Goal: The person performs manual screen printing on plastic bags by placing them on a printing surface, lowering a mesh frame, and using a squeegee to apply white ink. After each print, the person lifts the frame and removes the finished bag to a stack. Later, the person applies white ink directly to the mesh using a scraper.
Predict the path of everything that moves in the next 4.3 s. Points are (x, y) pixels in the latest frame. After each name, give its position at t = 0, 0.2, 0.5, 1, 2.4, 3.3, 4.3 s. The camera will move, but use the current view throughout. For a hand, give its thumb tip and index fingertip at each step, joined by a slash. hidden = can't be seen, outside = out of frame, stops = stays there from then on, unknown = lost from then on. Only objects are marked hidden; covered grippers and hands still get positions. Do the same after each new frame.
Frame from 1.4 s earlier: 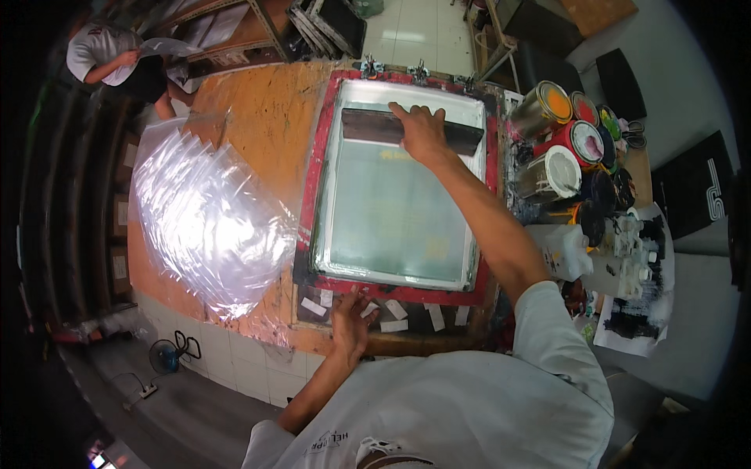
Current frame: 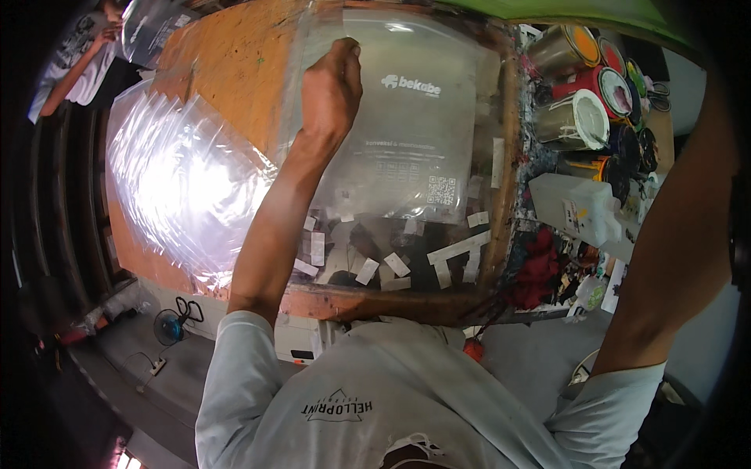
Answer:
red screen printing frame: hidden outside outside outside outside (393, 121) (400, 123)
dark wooden squeegee: hidden hidden hidden hidden hidden (423, 44) (395, 211)
clear plastic zip bag: (405, 123) (347, 132) (167, 212) (120, 218) hidden hidden hidden
clear plastic zip bag: hidden hidden hidden (298, 148) (394, 118) hidden hidden
left hand: (347, 56)/(344, 50) (265, 86)/(264, 83) (144, 192)/(133, 193) (374, 185)/(367, 155) (417, 207)/(397, 162) (343, 245)/(353, 244) (349, 235)/(355, 223)

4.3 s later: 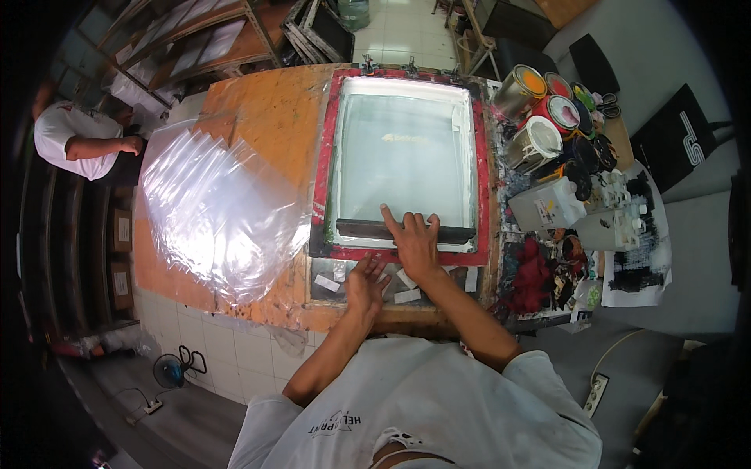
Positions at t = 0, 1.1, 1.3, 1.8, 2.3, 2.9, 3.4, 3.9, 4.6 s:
red screen printing frame: (405, 166) (400, 161) (403, 150) (403, 109) (403, 70) (402, 32) (414, 42) (419, 47) (426, 116)
dark wooden squeegee: (405, 231) (416, 218) (422, 200) (417, 115) (408, 31) outside hidden hidden (438, 116)
clear plastic zip bag: hidden hidden hidden (401, 170) (374, 159) (216, 187) (216, 187) hidden hidden
clear plastic zip bag: hidden hidden hidden hidden hidden hidden (391, 170) (400, 170) (405, 202)
left hand: (367, 256)/(370, 252) (364, 259)/(365, 259) (357, 237)/(357, 226) (354, 117)/(349, 113) (294, 134)/(292, 135) (299, 229)/(280, 213) (426, 227)/(432, 199) (414, 237)/(407, 207) (404, 240)/(388, 206)
right hand: (402, 232)/(386, 206) (408, 226)/(395, 188) (397, 214)/(399, 161) unknown

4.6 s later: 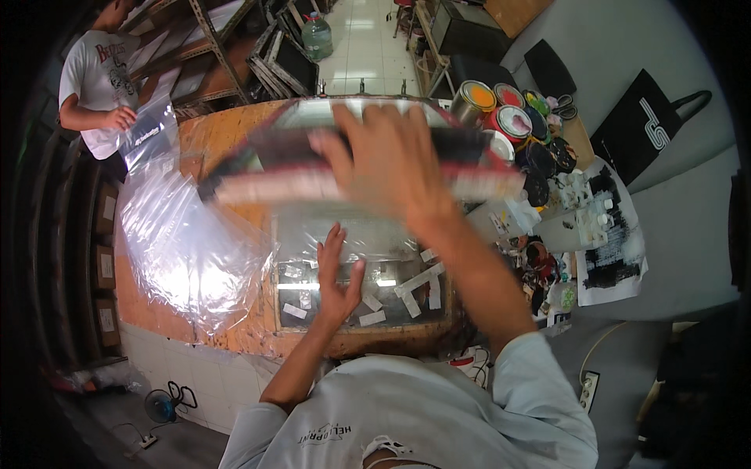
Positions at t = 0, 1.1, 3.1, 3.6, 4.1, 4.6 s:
red screen printing frame: (358, 147) (359, 193) (387, 81) (363, 75) (339, 77) (352, 81)
dark wooden squeegee: (370, 145) (362, 159) hidden outside (339, 18) hidden
clear plastic zip bag: (358, 229) hidden (329, 189) (166, 250) (161, 224) hidden
clear plastic zip bag: hidden hidden hidden hidden (299, 210) (356, 193)
left hand: (360, 265)/(343, 233) (334, 288)/(334, 291) (275, 158)/(275, 156) (157, 250)/(139, 254) (346, 251)/(339, 227) (383, 248)/(380, 222)
right hand: (322, 144)/(340, 110) (360, 161)/(342, 138) (298, 16)/(332, 16) outside (333, 12)/(368, 8) (315, 12)/(364, 41)

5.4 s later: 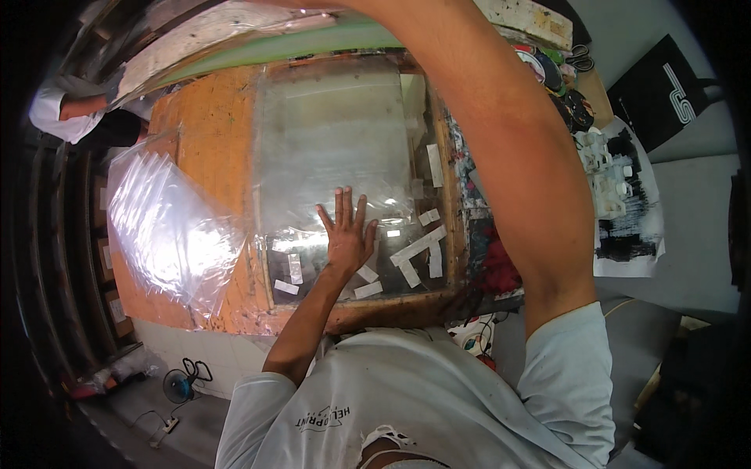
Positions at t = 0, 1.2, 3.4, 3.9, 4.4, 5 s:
red screen printing frame: (305, 41) (345, 151) hidden hidden hidden (317, 126)
dark wooden squeegee: hidden (348, 164) hidden hidden hidden (346, 190)
clear plastic zip bag: (343, 155) hidden (296, 144) (330, 162) (221, 176) (135, 213)
left hand: (373, 222)/(363, 196) (320, 257)/(328, 256) (256, 191)/(289, 177) (291, 113)/(290, 109) (165, 204)/(161, 201) (312, 271)/(312, 242)
right hand: outside (348, 166)/(325, 143) unknown

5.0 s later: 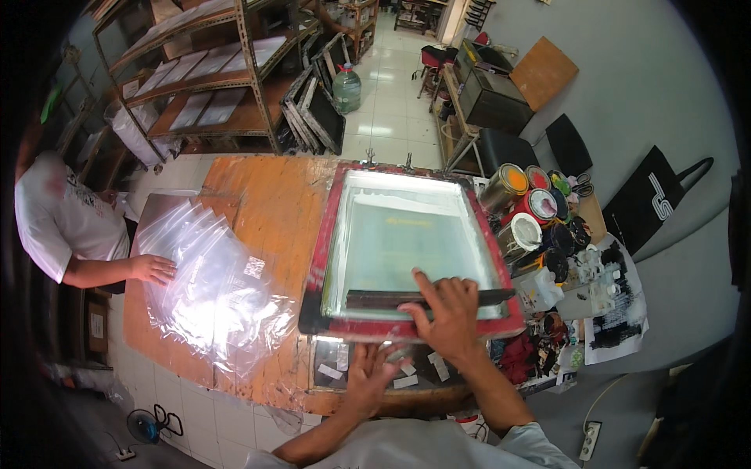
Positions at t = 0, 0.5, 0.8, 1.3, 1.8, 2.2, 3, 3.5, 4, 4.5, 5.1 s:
red screen printing frame: (411, 246) (397, 266) (398, 267) (398, 263) (391, 266) (397, 268) (404, 268) (399, 265) stops
dark wooden squeegee: (429, 299) (415, 189) (415, 181) (409, 181) stops
translucent plastic jug: (536, 291) (536, 291) (536, 291) (536, 291) (536, 291) (536, 291) (529, 293) (505, 327) (505, 332) (482, 261) (470, 261)
small pink-stained rag: hidden hidden hidden hidden hidden (557, 208) (445, 269) stops
left hand: (386, 358)/(385, 335) (361, 368)/(360, 356) (352, 359)/(362, 349) (340, 359)/(357, 353) (344, 359)/(363, 357) (338, 356)/(362, 357) (341, 353)/(360, 348) (341, 356)/(358, 352) (341, 357)/(363, 351) stops
right hand: (409, 302)/(420, 268) (406, 195)/(403, 180) (408, 188)/(408, 163) (546, 207)/(551, 207) (540, 203)/(544, 206) (555, 207)/(555, 204) (524, 300)/(560, 290) (492, 312)/(503, 280) (477, 306)/(486, 285) (451, 233)/(463, 220) (440, 234)/(452, 216)

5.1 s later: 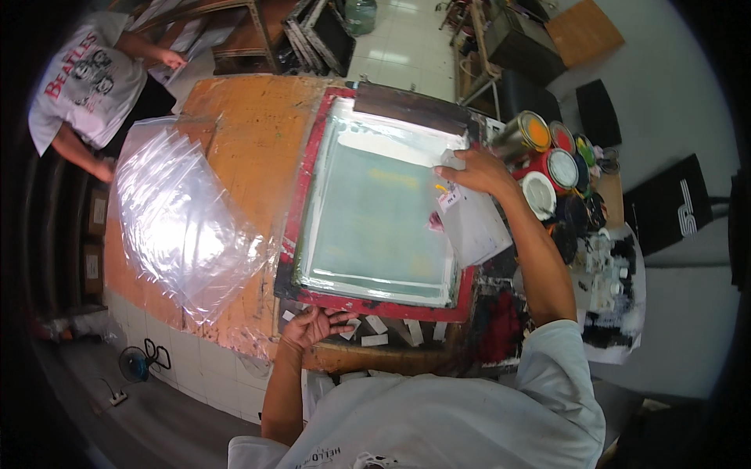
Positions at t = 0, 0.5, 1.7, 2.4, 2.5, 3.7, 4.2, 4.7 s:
translucent plastic jug: (469, 215) (492, 308) (525, 262) stops
small pink-stained rag: (435, 220) (435, 220) (436, 215) (350, 159) (337, 206) (361, 222) (373, 252) (392, 265)
right hand: (438, 176)/(457, 158) (478, 290)/(495, 251) (446, 212)/(443, 206) (356, 160)/(349, 156) (346, 207)/(336, 207) (370, 233)/(361, 230) (384, 250)/(374, 249) (406, 257)/(393, 256)

